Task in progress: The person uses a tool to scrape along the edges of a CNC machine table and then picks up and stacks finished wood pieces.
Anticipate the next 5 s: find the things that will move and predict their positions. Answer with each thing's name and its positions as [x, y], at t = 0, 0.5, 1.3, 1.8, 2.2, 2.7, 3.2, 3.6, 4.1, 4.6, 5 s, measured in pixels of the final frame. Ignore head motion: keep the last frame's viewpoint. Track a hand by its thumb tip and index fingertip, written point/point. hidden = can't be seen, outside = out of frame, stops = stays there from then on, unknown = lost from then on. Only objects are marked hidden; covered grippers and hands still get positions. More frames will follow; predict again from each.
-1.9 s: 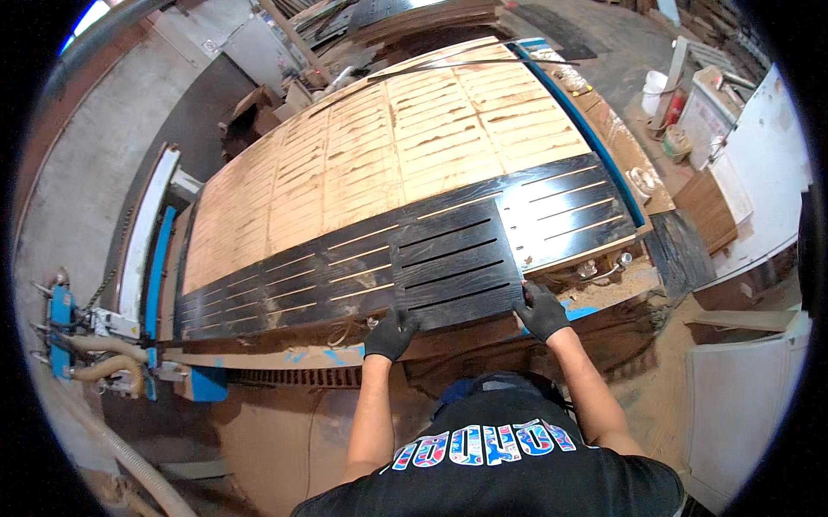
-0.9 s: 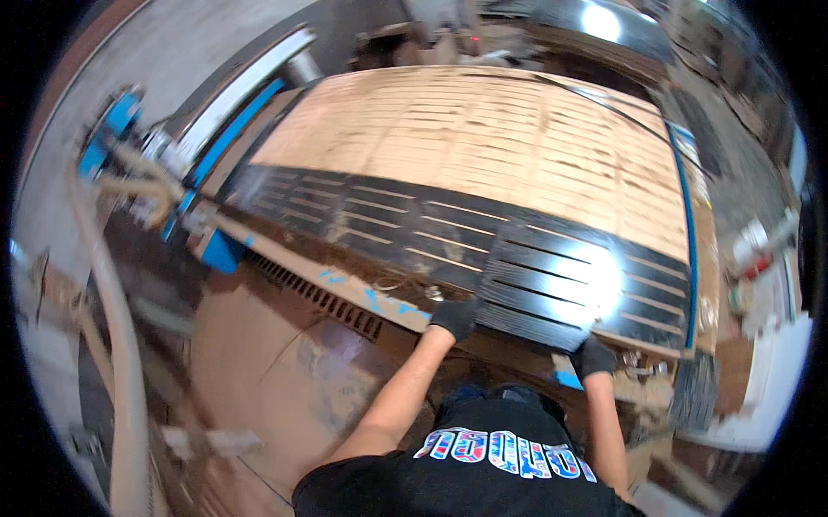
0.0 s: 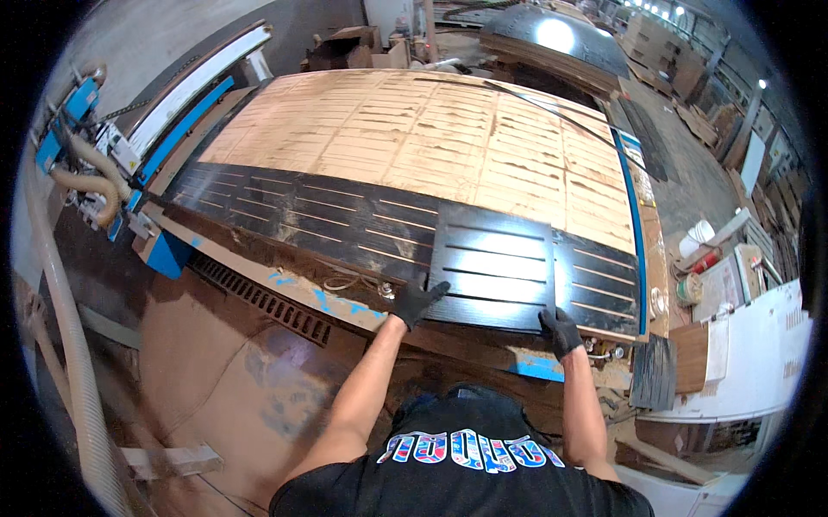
stack of black slotted wood panels: [490, 271] [474, 219] [476, 248] [474, 248] [475, 250] [497, 247] [511, 285] [546, 367] [581, 385] [617, 315] [633, 296]
single dusty black slotted panel: [653, 372] [653, 372] [653, 372] [653, 372] [653, 372] [653, 372] [653, 372] [653, 372] [653, 372] [635, 375] [668, 376]
left hand: [447, 284]/[438, 277] [428, 253]/[417, 239] [426, 266]/[418, 255] [421, 260]/[410, 243] [404, 255]/[402, 242] [443, 254]/[451, 246] [467, 290]/[460, 290] [507, 361]/[513, 347] [553, 391]/[553, 378] [590, 334]/[588, 326] [617, 314]/[610, 307]
right hand: [544, 309]/[541, 306] [527, 261]/[530, 244] [531, 273]/[538, 252] [533, 267]/[548, 244] [536, 267]/[549, 247] [549, 265]/[556, 247] [565, 316]/[574, 297] [592, 388]/[605, 370] [638, 418]/[632, 412] [635, 401]/[628, 400] [671, 407]/[668, 402]

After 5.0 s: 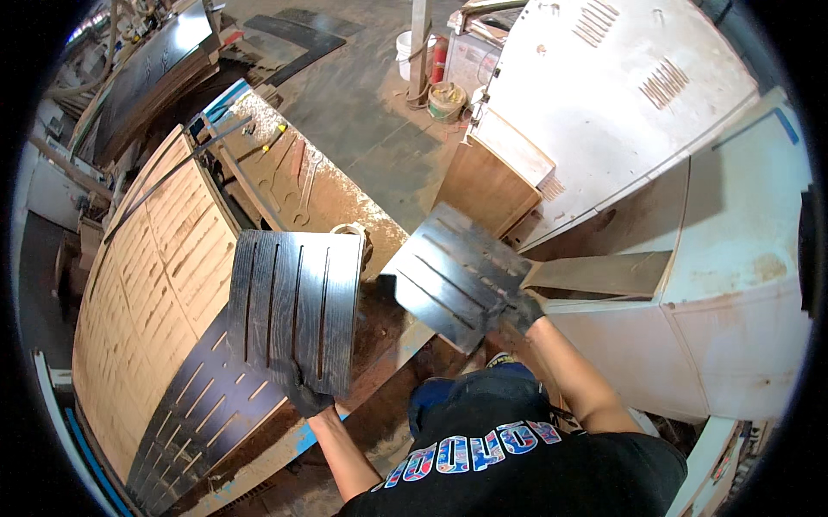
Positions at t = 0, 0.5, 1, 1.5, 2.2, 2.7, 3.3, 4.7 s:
stack of black slotted wood panels: [295, 308] [297, 279] [324, 222] [282, 99] [276, 42] [278, 28] outside outside
single dusty black slotted panel: [455, 275] [467, 189] [437, 167] [386, 119] [368, 37] [369, 14] [415, 52] [385, 2]
left hand: [287, 364]/[287, 347] [315, 332]/[310, 320] [346, 268]/[332, 262] [286, 118]/[275, 128] [274, 51]/[266, 57] [274, 34]/[274, 39] outside/[300, 2] outside
right hand: [501, 291]/[495, 282] [500, 188]/[495, 187] [448, 158]/[447, 158] [400, 108]/[401, 109] [379, 33]/[379, 35] [382, 9]/[380, 10] [425, 58]/[424, 64] [393, 4]/[396, 7]

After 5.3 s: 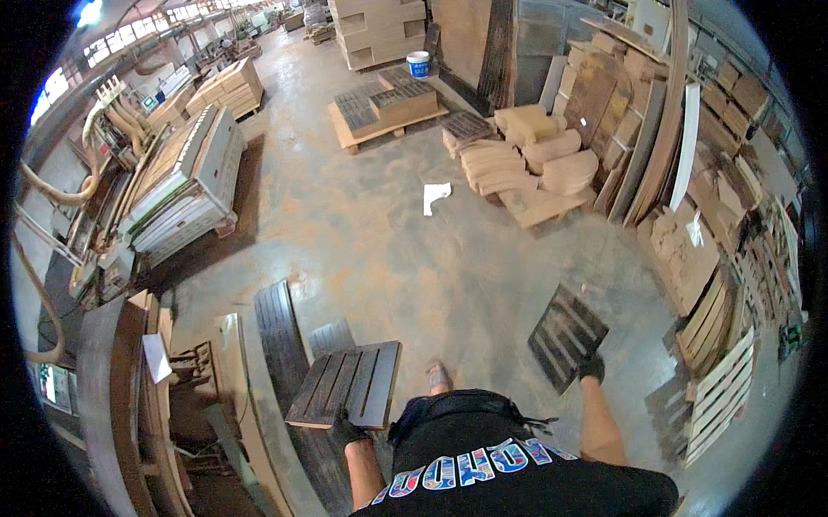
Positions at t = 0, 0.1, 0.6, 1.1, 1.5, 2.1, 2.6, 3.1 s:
stack of black slotted wood panels: [345, 385] [339, 364] [319, 264] [319, 212] [317, 168] [319, 135] [329, 133] [330, 120]
single dusty black slotted panel: [567, 337] [552, 352] [524, 351] [505, 186] [484, 209] [478, 152] [467, 139] [467, 139]
left hand: [341, 406]/[348, 403] [338, 384]/[342, 380] [311, 280]/[313, 281] [311, 221]/[311, 228] [307, 175]/[304, 182] [308, 138]/[310, 144] [320, 136]/[323, 140] [326, 122]/[321, 129]
right hand: [583, 351]/[588, 352] [572, 359]/[575, 359] [533, 354]/[540, 359] [518, 193]/[525, 199] [499, 210]/[505, 217] [492, 154]/[497, 157] [497, 197]/[492, 202] [487, 138]/[482, 139]

